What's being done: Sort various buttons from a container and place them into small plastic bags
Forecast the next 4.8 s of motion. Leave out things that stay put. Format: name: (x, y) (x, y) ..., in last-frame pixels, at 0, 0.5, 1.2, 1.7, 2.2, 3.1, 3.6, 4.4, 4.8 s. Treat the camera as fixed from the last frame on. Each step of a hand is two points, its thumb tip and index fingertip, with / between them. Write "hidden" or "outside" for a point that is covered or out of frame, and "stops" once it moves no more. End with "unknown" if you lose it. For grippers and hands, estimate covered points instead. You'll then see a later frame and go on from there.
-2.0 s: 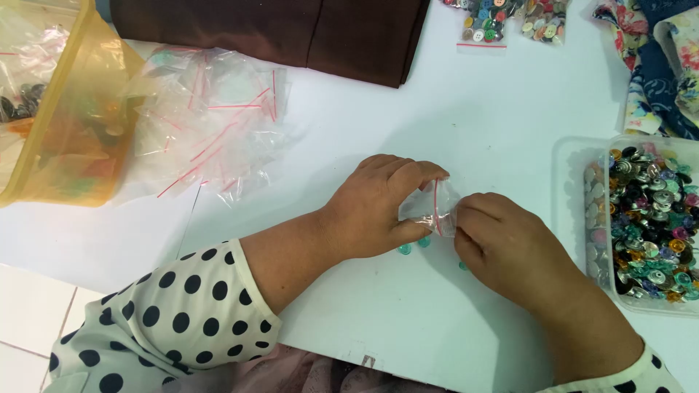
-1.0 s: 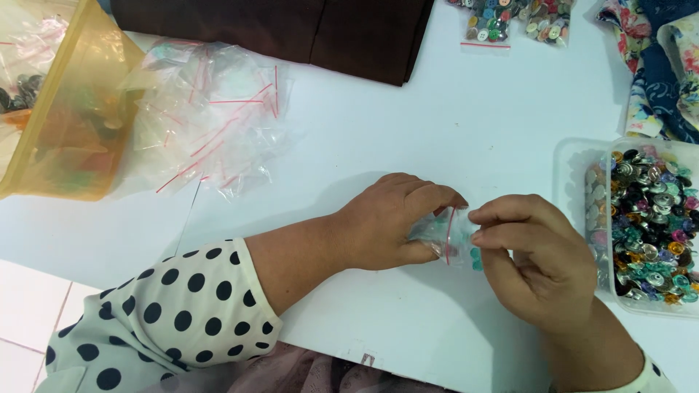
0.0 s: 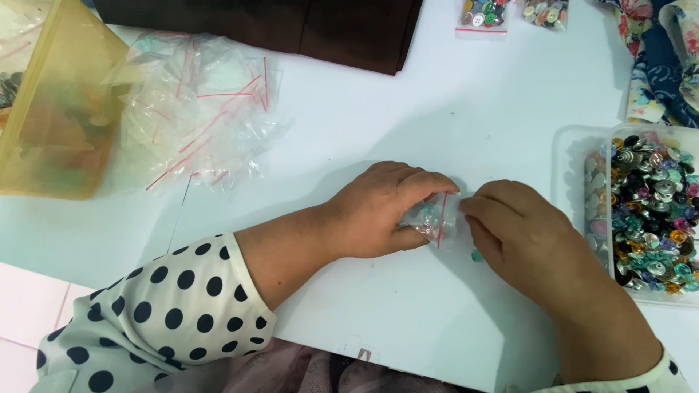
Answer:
small clear zip bag: (430, 218) (434, 221) (432, 215) (430, 210) (423, 202) (437, 233) (438, 238) (415, 188) (415, 184)
teal button: hidden (461, 214) (476, 219) (447, 204) hidden hidden hidden hidden hidden
teal button: (476, 257) (476, 257) (476, 257) (476, 257) (470, 255) (461, 230) hidden hidden hidden
left hand: (427, 235)/(451, 191) (429, 237)/(453, 193) (431, 232)/(451, 190) (439, 233)/(451, 185) (438, 224)/(447, 178) (442, 252)/(459, 214) (437, 269)/(461, 214) (436, 216)/(440, 172) (435, 212)/(436, 169)
right hand: (473, 216)/(463, 205) (462, 217)/(459, 205) (478, 227)/(490, 219) (472, 231)/(472, 201) (480, 258)/(460, 253) (462, 240)/(468, 228) (474, 244)/(460, 244) (473, 230)/(460, 211) (445, 240)/(418, 229)

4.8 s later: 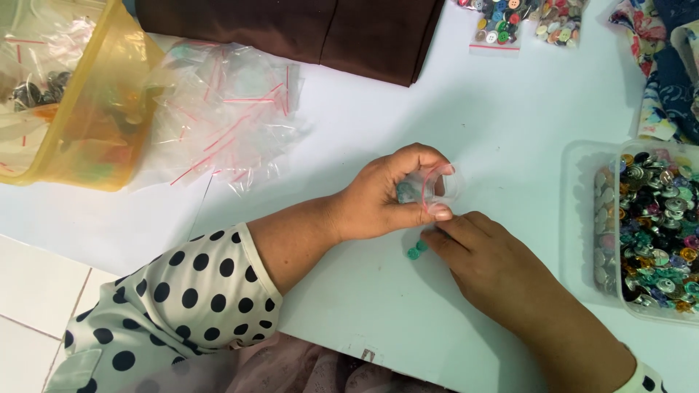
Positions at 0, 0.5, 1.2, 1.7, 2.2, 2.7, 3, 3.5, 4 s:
small clear zip bag: (426, 188) (432, 200) (443, 228) (418, 173) (424, 179) (447, 235) (444, 236) (436, 245) (449, 224)
few teal buttons: (416, 250) (416, 250) (417, 247) (418, 245) (446, 248) (485, 252) (473, 245) hidden hidden
left hand: (445, 215)/(447, 174) (447, 230)/(454, 188) (451, 258)/(463, 213) (440, 193)/(438, 158) (442, 203)/(443, 170) (455, 265)/(468, 222) (455, 264)/(466, 228) (448, 284)/(458, 247) (448, 228)/(467, 210)
right hand: (454, 245)/(428, 233) (493, 232)/(484, 230) (481, 252)/(493, 244) (442, 260)/(401, 251) (447, 262)/(422, 260) (488, 260)/(496, 257) (472, 253)/(481, 232) (465, 252)/(461, 233) (493, 229)/(494, 227)

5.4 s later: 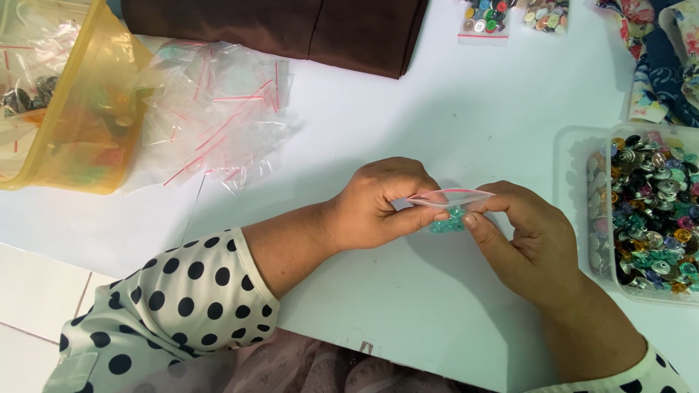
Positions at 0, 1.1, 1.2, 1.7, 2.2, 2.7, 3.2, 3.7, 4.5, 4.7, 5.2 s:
small clear zip bag: (449, 209) (448, 192) (447, 193) (451, 202) (456, 194) (455, 202) (454, 207) (332, 303) (20, 119) stops
left hand: (442, 210)/(441, 206) (438, 195)/(439, 195) (437, 193)/(437, 197) (440, 201)/(451, 189) (441, 194)/(441, 196) (445, 213)/(443, 212) (426, 219)/(434, 210) (225, 373)/(251, 347) outside (138, 305)/(134, 267) (320, 348)/(321, 306)
right hand: (471, 217)/(464, 214) (458, 223)/(456, 198) (461, 219)/(458, 199) (474, 206)/(473, 202) (482, 192)/(483, 187) (484, 203)/(488, 204) (479, 216)/(477, 221) (326, 326)/(320, 327) (9, 181)/(4, 158) (161, 256)/(133, 247) (274, 328)/(265, 304)

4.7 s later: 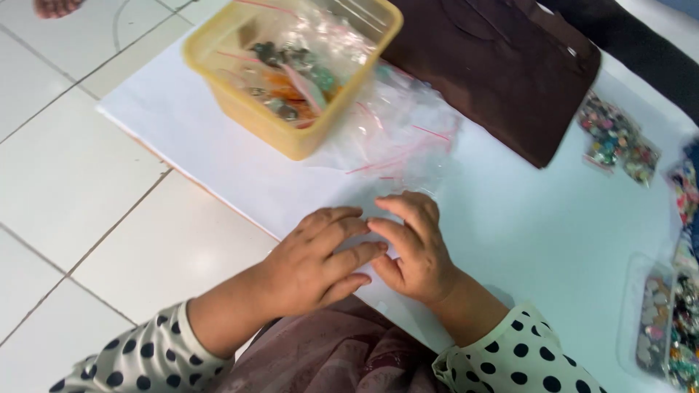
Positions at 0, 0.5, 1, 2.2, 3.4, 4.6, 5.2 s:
left hand: (373, 277)/(384, 244) (446, 362)/(467, 326) (600, 381)/(645, 350) (646, 371)/(698, 319) (642, 367)/outside (640, 366)/(697, 324) (634, 364)/(695, 324)
right hand: (376, 240)/(369, 226) (479, 334)/(458, 311) (671, 355)/(671, 341) outside/(694, 355) (676, 345)/(667, 324) (664, 337)/(666, 324) (675, 341)/(682, 326)

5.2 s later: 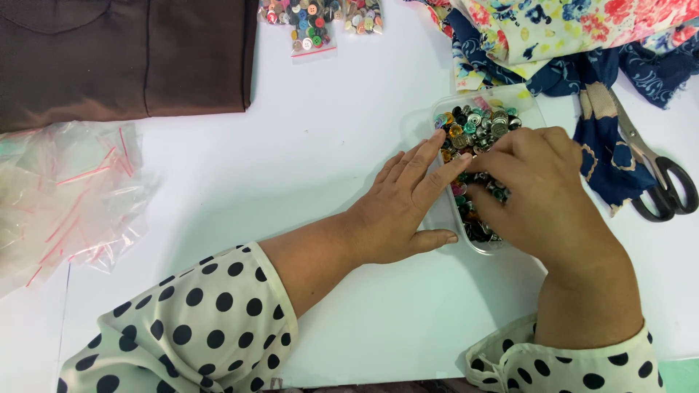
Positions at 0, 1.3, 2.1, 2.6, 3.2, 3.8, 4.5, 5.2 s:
amber button: hidden hidden hidden hidden hidden (500, 159) (502, 166) (363, 221)
left hand: (452, 238)/(464, 160) (449, 240)/(464, 162) (443, 237)/(470, 182) (440, 237)/(467, 181) (455, 220)/(462, 184) (449, 168)/(453, 171) (455, 189)/(455, 200) (276, 250)/(279, 254)
right hand: (473, 185)/(465, 166) (491, 170)/(482, 159) (516, 192)/(523, 153) (515, 155)/(524, 135) (488, 187)/(491, 187) (500, 167)/(504, 165) (500, 168)/(506, 164) (297, 257)/(300, 255)

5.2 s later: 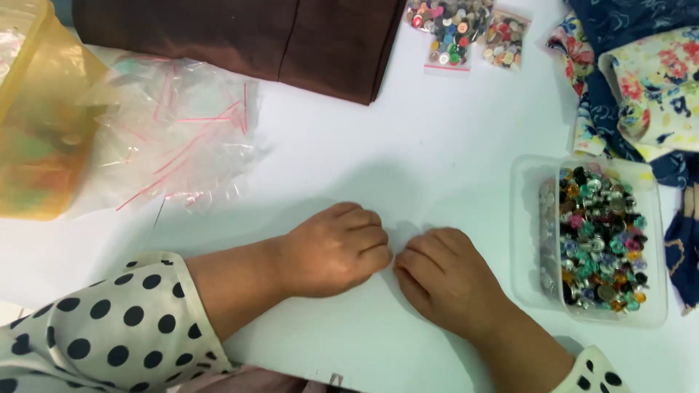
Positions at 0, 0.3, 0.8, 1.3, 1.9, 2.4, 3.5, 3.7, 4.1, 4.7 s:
amber button: (471, 248) (412, 253) (415, 254) (416, 248) stops
amber button: hidden hidden hidden hidden hidden hidden hidden (511, 235) (397, 243) (401, 243)
amber button: hidden hidden hidden hidden hidden hidden (582, 215) (592, 218) (437, 284) (425, 259)
left hand: (384, 251)/(378, 254) (379, 249)/(374, 254) (388, 253)/(384, 247) (389, 258)/(390, 240) (404, 257)/(411, 236) (561, 217)/(552, 206) (555, 203)/(544, 209) (497, 231)/(505, 228) (390, 231)/(396, 237) (409, 233)/(408, 221)
right hand: (397, 263)/(402, 262) (411, 251)/(412, 248) (417, 254)/(417, 247) (424, 259)/(423, 245) (475, 264)/(471, 253) (635, 218)/(614, 198) (588, 222)/(589, 217) (598, 226)/(607, 216) (446, 280)/(443, 279) (497, 261)/(506, 249)

